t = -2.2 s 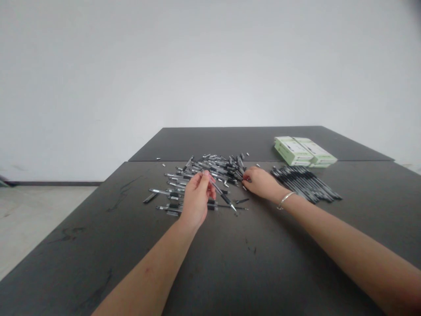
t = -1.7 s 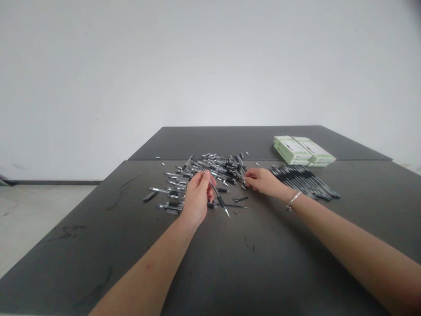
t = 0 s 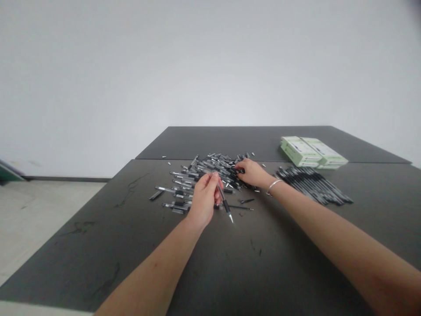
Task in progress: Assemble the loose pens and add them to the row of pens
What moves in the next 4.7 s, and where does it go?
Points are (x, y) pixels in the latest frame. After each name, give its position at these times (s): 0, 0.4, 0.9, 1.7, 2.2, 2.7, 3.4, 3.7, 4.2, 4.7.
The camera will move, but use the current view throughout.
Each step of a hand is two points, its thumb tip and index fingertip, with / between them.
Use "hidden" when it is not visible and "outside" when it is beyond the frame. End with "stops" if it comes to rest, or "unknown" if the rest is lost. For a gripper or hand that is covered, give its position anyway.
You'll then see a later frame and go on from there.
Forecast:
clear pen with black grip: (224, 201) (221, 203) (233, 210) (228, 183) (229, 182) (230, 182) (237, 185) (257, 177) (280, 180) (284, 185)
clear pen cap with black clip: hidden (242, 176) (251, 185) (255, 196) (253, 198) (252, 195) (250, 192) (272, 174) (277, 163) (273, 176)
left hand: (220, 172)/(221, 185) (224, 175)/(226, 181) (238, 184)/(239, 180) (212, 171)/(208, 170) (214, 171)/(210, 171) (216, 172)/(213, 170) (223, 177)/(219, 174) (232, 183)/(231, 183) (235, 194)/(237, 190) (228, 195)/(231, 188)
right hand: (239, 175)/(235, 170) (241, 177)/(240, 177) (251, 192)/(247, 185) (254, 199)/(250, 197) (251, 200)/(247, 197) (249, 199)/(246, 195) (248, 196)/(247, 193) (262, 178)/(259, 177) (275, 163)/(273, 172) (278, 182)/(280, 183)

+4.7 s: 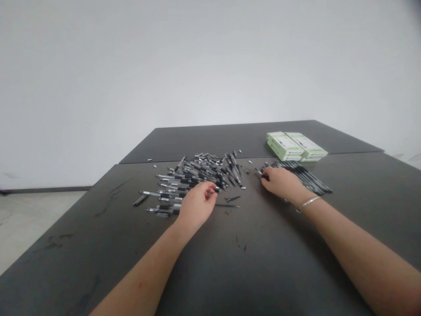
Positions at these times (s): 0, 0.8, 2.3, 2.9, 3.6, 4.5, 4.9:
clear pen barrel with black grip: hidden (209, 187) (205, 177) (177, 173) (179, 175) (207, 202) (216, 210)
thin black ink refill: hidden hidden hidden hidden (214, 177) (227, 175) (237, 173)
left hand: (214, 194)/(217, 188) (216, 200)/(218, 197) (210, 179)/(206, 170) (182, 169)/(178, 167) (186, 169)/(184, 167) (207, 179)/(209, 176) (220, 187)/(222, 187)
right hand: (263, 178)/(266, 179) (257, 174)/(258, 175) (217, 191)/(214, 193) (217, 179)/(215, 180) (217, 178)/(218, 181) (245, 171)/(245, 174) (254, 164)/(252, 166)

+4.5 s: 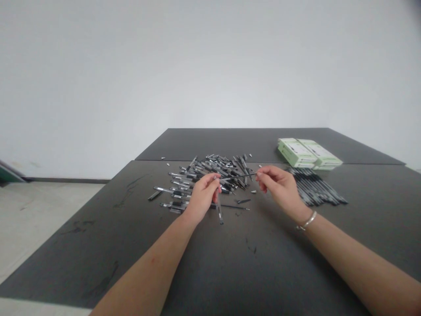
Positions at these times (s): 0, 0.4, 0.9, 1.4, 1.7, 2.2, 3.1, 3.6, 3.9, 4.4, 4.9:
clear pen barrel with black grip: (218, 202) (229, 210) stops
thin black ink refill: (239, 176) (250, 176) (259, 176) (259, 176) (259, 177) (259, 177) (260, 176) (260, 176) stops
left hand: (220, 180)/(222, 177) (233, 188)/(234, 188) (240, 198)/(246, 190) (239, 198)/(245, 189) (239, 200)/(246, 191) (239, 200)/(246, 192) (239, 198)/(246, 192) (239, 197)/(245, 192) (238, 196)/(244, 194) stops
right hand: (258, 174)/(257, 177) (267, 168)/(265, 170) (270, 165)/(268, 170) (270, 165)/(267, 171) (270, 165)/(266, 170) (270, 165)/(267, 171) (270, 166)/(268, 172) (271, 166)/(268, 171) (272, 166)/(268, 172) (256, 178)/(255, 182) (251, 183)/(249, 187)

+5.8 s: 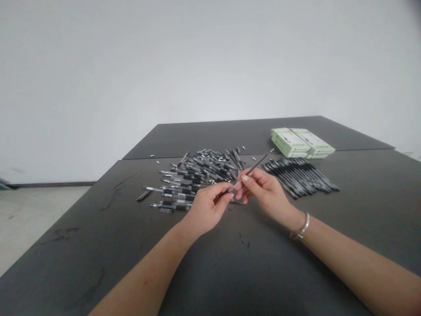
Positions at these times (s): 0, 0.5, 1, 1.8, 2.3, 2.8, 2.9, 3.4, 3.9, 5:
thin black ink refill: (255, 167) (257, 167) (259, 167) (258, 167) (260, 167) (259, 169) (253, 176) (244, 178) (223, 193) hidden
right hand: (242, 178)/(241, 182) (248, 176)/(247, 182) (248, 177)/(244, 180) (245, 178)/(242, 181) (245, 178)/(242, 182) (245, 181)/(241, 183) (240, 186)/(237, 187) (260, 166)/(250, 165) (249, 172)/(235, 178) (252, 186)/(251, 190)

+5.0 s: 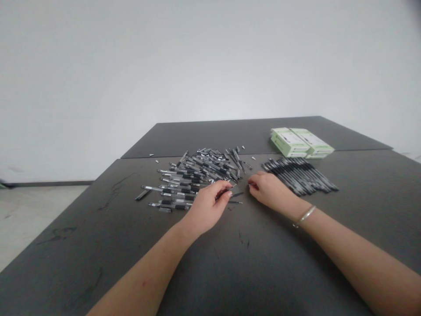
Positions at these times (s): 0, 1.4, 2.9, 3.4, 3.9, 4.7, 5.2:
clear pen barrel with black grip: (216, 198) (217, 197) (219, 199) (220, 199) (222, 197) (215, 179) (209, 183)
small silver pen tip: (249, 184) (236, 188) (234, 194) (235, 194) (239, 190) (222, 164) hidden
left hand: (230, 194)/(234, 189) (231, 196)/(236, 193) (230, 199)/(234, 191) (231, 201)/(236, 194) (227, 196)/(230, 192) (220, 182)/(219, 190) (216, 179)/(212, 193)
right hand: (252, 185)/(251, 189) (235, 193)/(233, 190) (236, 195)/(237, 202) (232, 193)/(237, 204) (236, 186)/(245, 198) (237, 196)/(233, 197) (246, 176)/(237, 174)

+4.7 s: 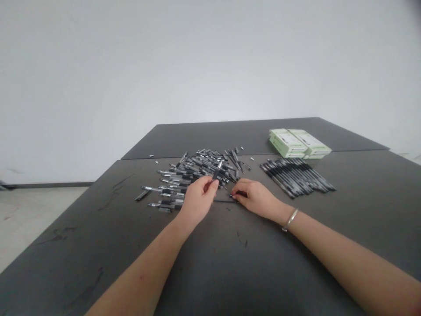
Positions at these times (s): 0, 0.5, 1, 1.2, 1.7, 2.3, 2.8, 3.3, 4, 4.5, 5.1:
clear pen barrel with black grip: (214, 179) (208, 184) (208, 185) (209, 182) (213, 189) (227, 196) (227, 197) (227, 196) (229, 192) (241, 182) (269, 184)
small silver pen tip: (220, 164) hidden hidden hidden hidden (242, 181) (242, 182) hidden hidden hidden hidden
clear pen cap with black clip: hidden hidden (238, 175) (236, 175) (234, 183) (248, 174) (248, 177) (242, 182) (240, 179) (251, 169) (258, 173)
left hand: (219, 182)/(217, 190) (215, 179)/(211, 193) (213, 174)/(211, 186) (211, 173)/(210, 183) (218, 177)/(218, 186) (236, 199)/(237, 206) (234, 198)/(237, 205) (234, 198)/(235, 206) (234, 197)/(233, 205) (235, 201)/(238, 197) (219, 188)/(222, 190)
right hand: (236, 196)/(232, 198) (245, 177)/(236, 175) (240, 178)/(239, 178) (237, 177)/(237, 181) (237, 188)/(236, 188) (251, 171)/(248, 173) (246, 176)/(243, 178) (243, 181)/(239, 182) (240, 180)/(237, 184) (245, 171)/(247, 179) (257, 178)/(263, 180)

